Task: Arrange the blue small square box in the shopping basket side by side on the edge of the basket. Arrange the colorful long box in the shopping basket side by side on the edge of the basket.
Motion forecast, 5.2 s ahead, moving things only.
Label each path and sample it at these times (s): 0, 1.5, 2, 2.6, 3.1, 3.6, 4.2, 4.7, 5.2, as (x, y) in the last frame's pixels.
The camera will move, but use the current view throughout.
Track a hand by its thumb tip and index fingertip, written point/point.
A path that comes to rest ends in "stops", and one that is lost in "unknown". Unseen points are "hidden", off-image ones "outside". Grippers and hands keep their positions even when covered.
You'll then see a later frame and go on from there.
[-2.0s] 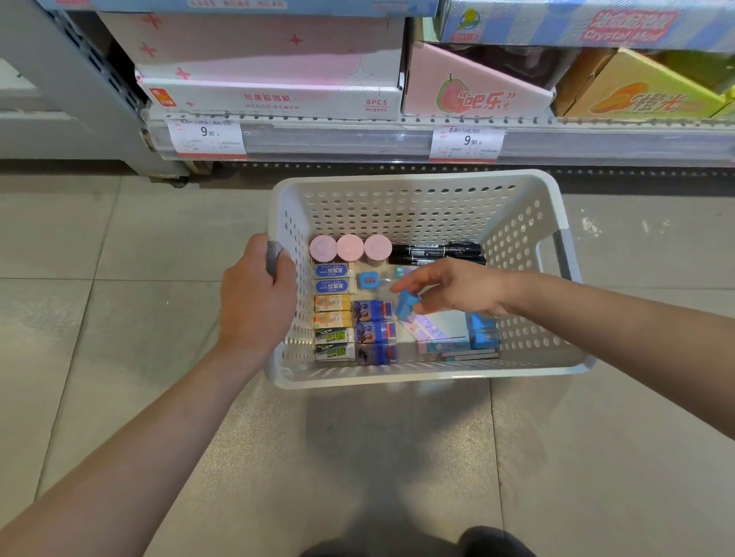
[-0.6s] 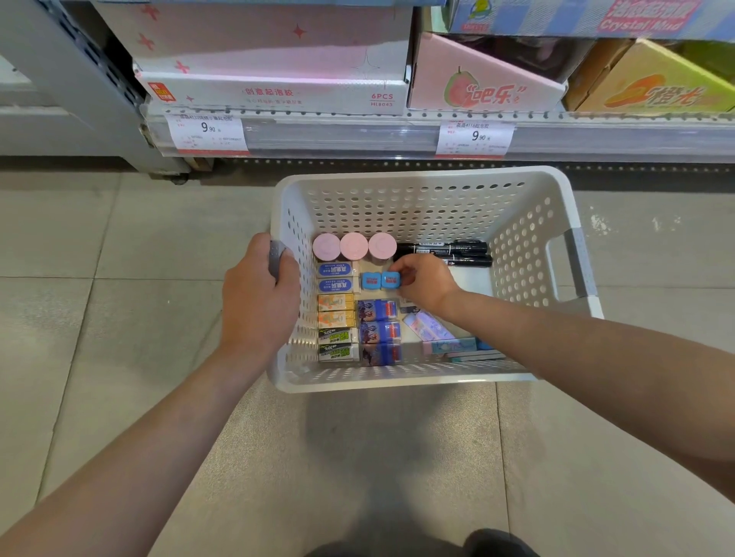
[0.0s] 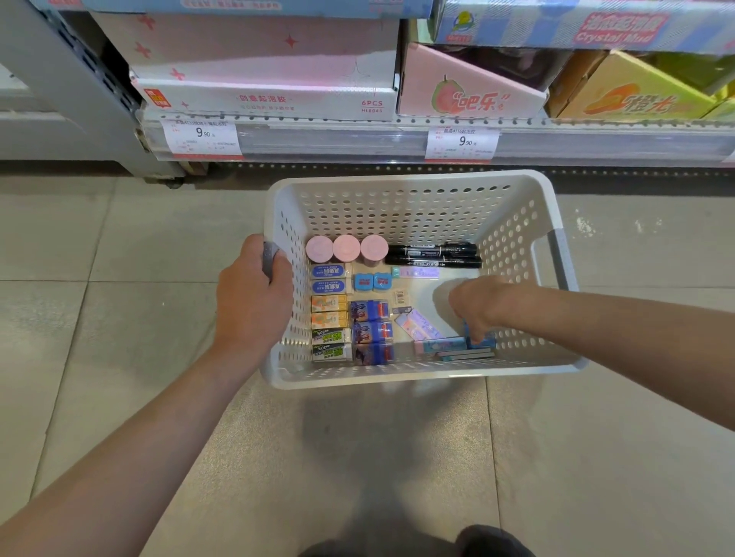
small blue square box: (481, 341) (481, 341) (453, 311) (421, 278) stops
right hand: (472, 342)/(467, 309) (422, 287)/(416, 268) (476, 334)/(469, 326) (432, 284)/(419, 278) (432, 280)/(432, 269) (417, 338)/(416, 325) (424, 331)/(397, 304) (403, 326)/(392, 317) (407, 312)/(408, 310)

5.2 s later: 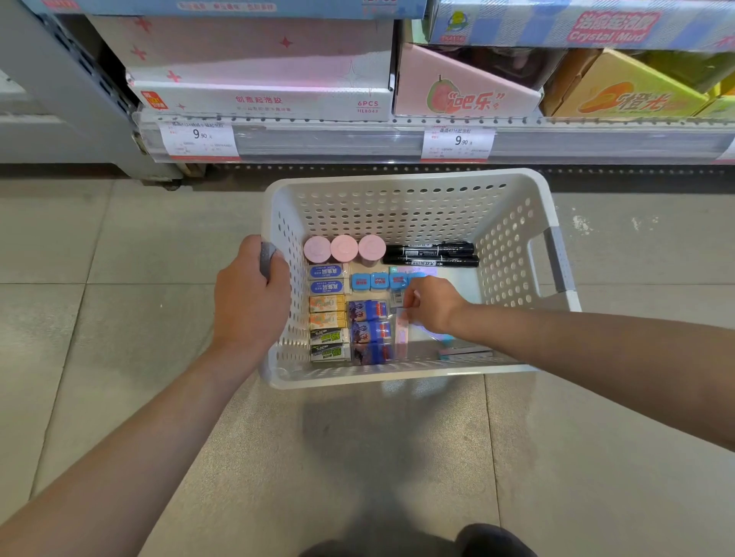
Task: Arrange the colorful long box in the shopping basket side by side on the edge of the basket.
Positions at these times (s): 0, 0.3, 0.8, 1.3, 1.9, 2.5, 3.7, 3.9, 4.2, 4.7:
pastel long box: hidden hidden hidden (430, 310) (415, 329) (412, 334) stops
pastel long box: hidden hidden hidden hidden hidden hidden (439, 292) (436, 300) (428, 318) (423, 333)
right hand: (405, 312)/(407, 310) (405, 316)/(404, 314) (425, 329)/(430, 311) (421, 304)/(422, 303) (415, 317)/(406, 304) (419, 317)/(409, 301) (426, 283)/(423, 289) (424, 289)/(424, 298) (434, 299)/(423, 308) (425, 311)/(414, 304)

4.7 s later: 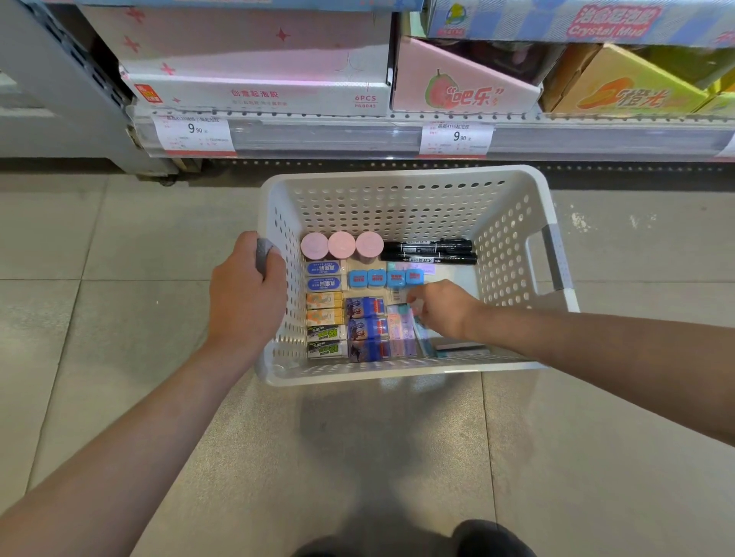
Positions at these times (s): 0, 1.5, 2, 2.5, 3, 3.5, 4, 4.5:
pastel long box: (459, 346) hidden (463, 349) (456, 338) (446, 318) (435, 330) stops
pastel long box: (462, 351) (462, 351) (462, 351) (462, 351) (463, 327) (452, 331) (449, 326) (440, 317)
right hand: (423, 308)/(412, 301) (455, 350)/(444, 336) (464, 354)/(452, 349) (455, 346)/(456, 346) (442, 306)/(456, 316) (438, 322)/(445, 323) (445, 308)/(449, 293) (432, 291)/(433, 293)

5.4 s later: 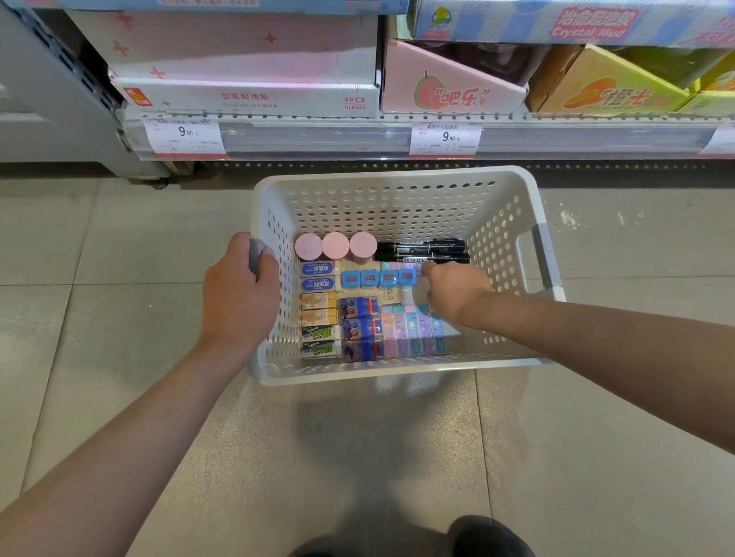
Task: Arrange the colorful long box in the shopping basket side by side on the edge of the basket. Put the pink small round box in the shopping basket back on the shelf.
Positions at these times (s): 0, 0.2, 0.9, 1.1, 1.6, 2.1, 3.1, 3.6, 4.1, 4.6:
pastel long box: (404, 266) (407, 268) (424, 274) (427, 280) (461, 301) (450, 331) outside stops
left hand: (265, 243)/(260, 263) (265, 244)/(261, 264) (266, 243)/(262, 261) (265, 243)/(262, 259) (265, 243)/(261, 261) (266, 244)/(263, 262) (283, 304)/(283, 265) (255, 308)/(281, 258) unknown
right hand: (436, 279)/(428, 267) (443, 287)/(423, 257) (443, 294)/(446, 289) (448, 289)/(448, 289) (471, 303)/(455, 260) (458, 311)/(456, 294) (530, 278)/(521, 209) (557, 272)/(546, 217) unknown

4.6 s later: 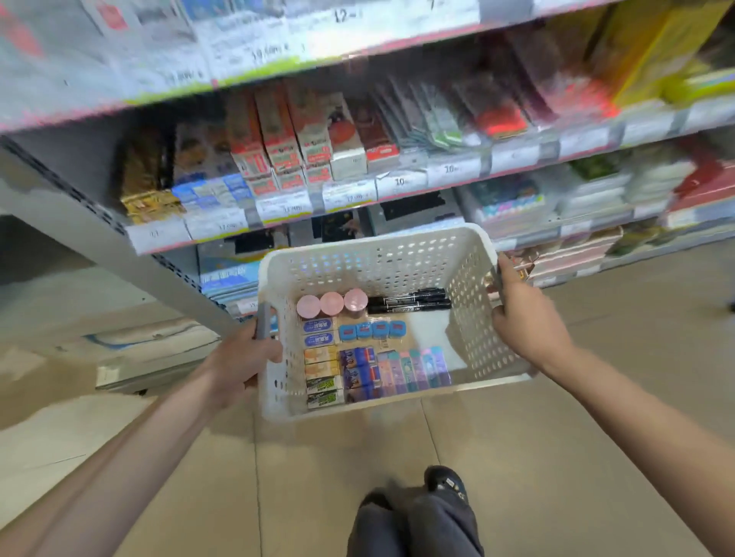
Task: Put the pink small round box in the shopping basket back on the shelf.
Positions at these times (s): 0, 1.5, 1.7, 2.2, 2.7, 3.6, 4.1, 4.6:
white plastic basket: (386, 323) outside outside outside outside outside outside outside
small pink round box: (356, 300) outside outside outside outside outside outside outside
small pink round box: (332, 303) (332, 303) (332, 303) (332, 303) (332, 303) (332, 303) (332, 303) (576, 132)
left hand: (278, 356)/(291, 333) outside outside outside outside outside outside outside
right hand: (506, 310)/(494, 262) outside outside outside outside outside outside outside

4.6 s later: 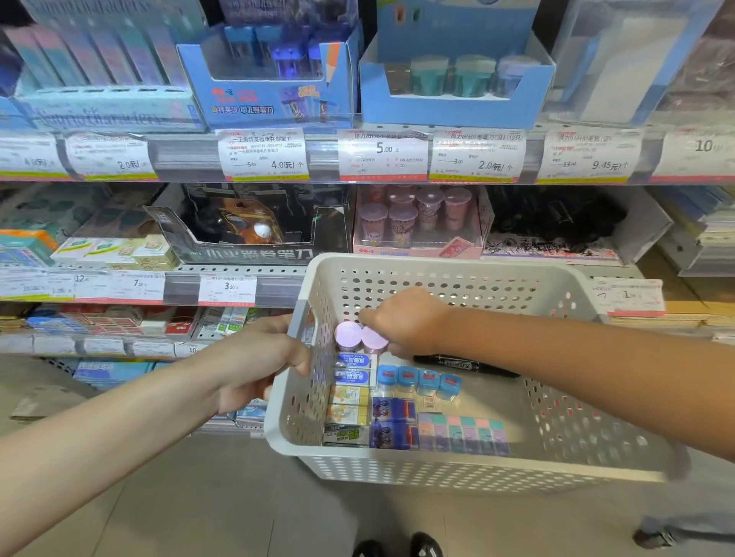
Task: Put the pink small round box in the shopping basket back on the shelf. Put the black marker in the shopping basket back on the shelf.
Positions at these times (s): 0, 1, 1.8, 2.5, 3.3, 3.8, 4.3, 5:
small pink round box: (374, 338) (456, 222) (429, 226) stops
small pink round box: (348, 335) (348, 335) (348, 335) (353, 338) (472, 220) (457, 222) stops
left hand: (305, 374)/(331, 343) (306, 376)/(333, 348) (306, 380)/(334, 348) (314, 373)/(342, 341) (314, 373)/(341, 342) (312, 374)/(343, 342) (313, 373)/(342, 342) (323, 377)/(349, 345)
right hand: (380, 338)/(373, 317) (456, 228)/(469, 216) (442, 229)/(421, 209) (374, 320)/(348, 316) (475, 229)/(482, 214) (471, 224)/(468, 220) (484, 230)/(474, 201) (486, 356)/(467, 338)

